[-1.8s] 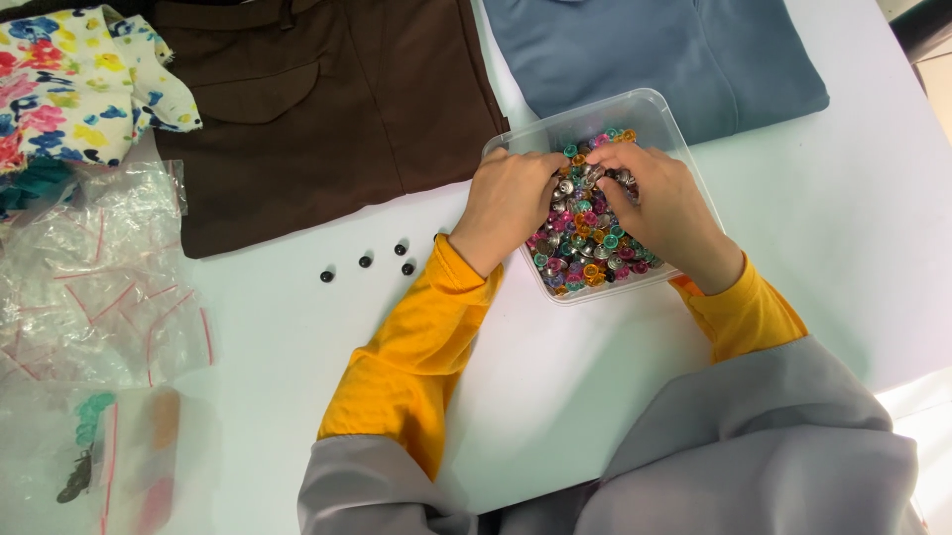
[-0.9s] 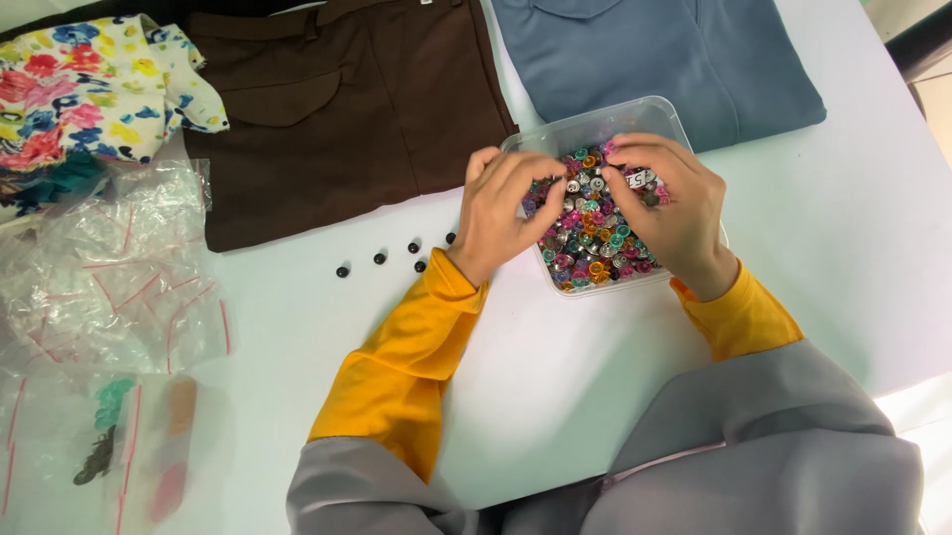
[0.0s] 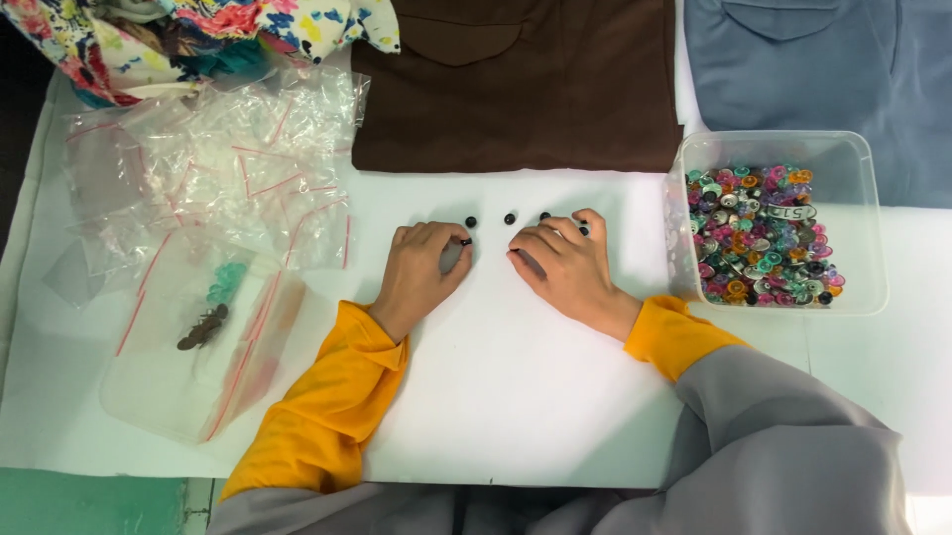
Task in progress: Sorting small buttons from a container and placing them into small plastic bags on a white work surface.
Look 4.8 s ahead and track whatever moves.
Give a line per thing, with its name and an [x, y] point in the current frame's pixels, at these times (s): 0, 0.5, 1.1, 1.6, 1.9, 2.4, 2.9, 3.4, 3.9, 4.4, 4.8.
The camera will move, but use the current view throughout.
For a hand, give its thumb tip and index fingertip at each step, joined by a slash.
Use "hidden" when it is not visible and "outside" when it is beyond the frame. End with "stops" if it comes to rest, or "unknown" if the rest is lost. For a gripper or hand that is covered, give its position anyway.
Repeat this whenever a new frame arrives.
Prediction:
left hand: [467, 248]/[466, 237] [469, 244]/[469, 230] [481, 258]/[482, 237] [473, 246]/[478, 238] [528, 244]/[517, 229] [518, 233]/[515, 223] [600, 295]/[612, 280] [723, 278]/[737, 218] [722, 230]/[737, 209] [791, 182]/[814, 173] [781, 185]/[822, 157]
right hand: [514, 247]/[512, 247] [512, 234]/[512, 230] [573, 241]/[582, 225] [580, 238]/[583, 230] [547, 239]/[560, 231] [550, 237]/[562, 216] [633, 318]/[628, 307] [750, 290]/[760, 216] [765, 238]/[772, 189] [836, 203]/[829, 185] [829, 197]/[829, 190]

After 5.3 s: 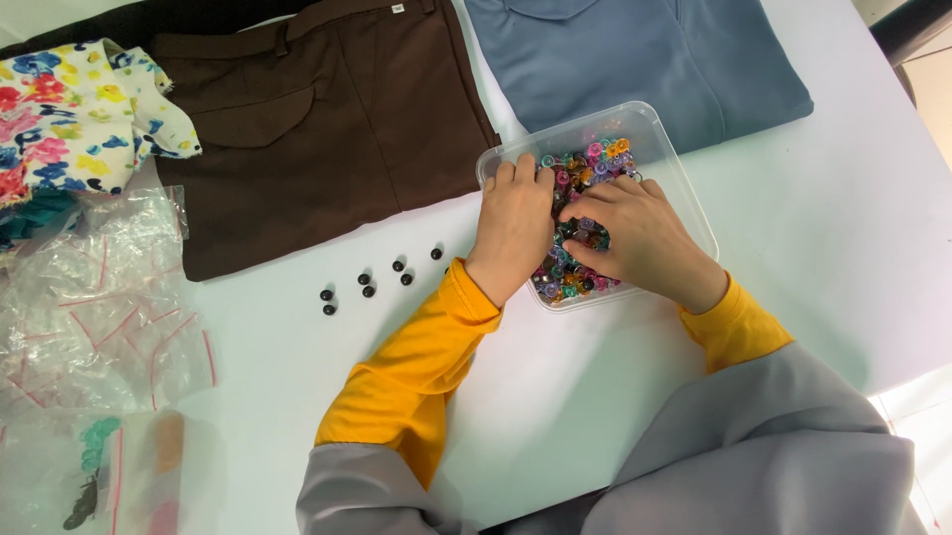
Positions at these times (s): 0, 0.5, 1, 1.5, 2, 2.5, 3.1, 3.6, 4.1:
small black button: hidden hidden hidden hidden hidden hidden [572, 190] [423, 309] [266, 337]
left hand: [539, 210]/[543, 189] [538, 207]/[539, 209] [548, 190]/[553, 168] [552, 194]/[570, 169] [551, 201]/[562, 166] [553, 205]/[562, 169] [575, 198]/[577, 181] [423, 306]/[424, 306] [270, 339]/[262, 337]
right hand: [570, 245]/[573, 224] [578, 226]/[578, 215] [607, 180]/[592, 167] [593, 188]/[593, 182] [587, 194]/[588, 185] [585, 188]/[584, 181] [590, 180]/[580, 179] [576, 245]/[582, 238] [311, 359]/[302, 357]

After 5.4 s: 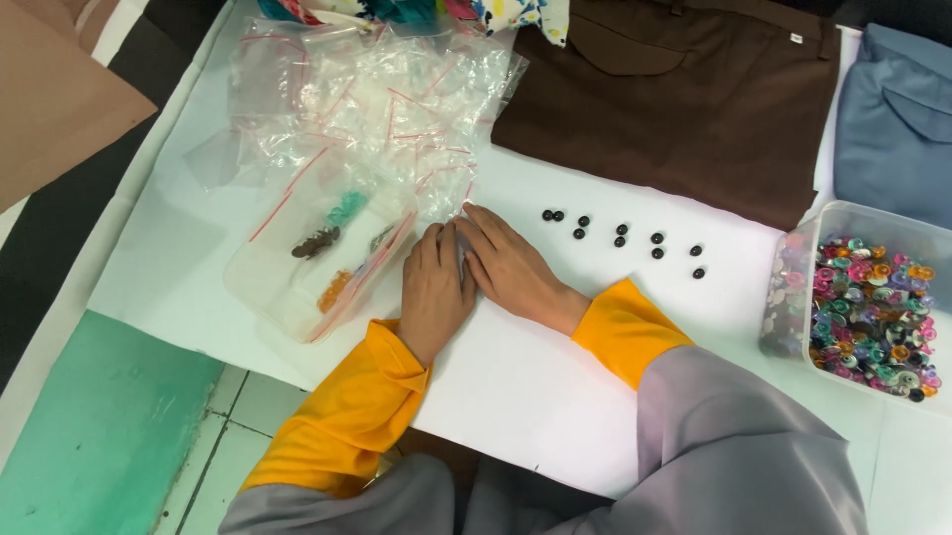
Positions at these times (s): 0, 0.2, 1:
left hand: [466, 261]/[451, 227] [458, 253]/[452, 224] [463, 239]/[469, 228]
right hand: [468, 250]/[457, 220] [462, 234]/[452, 209] [491, 229]/[485, 223]

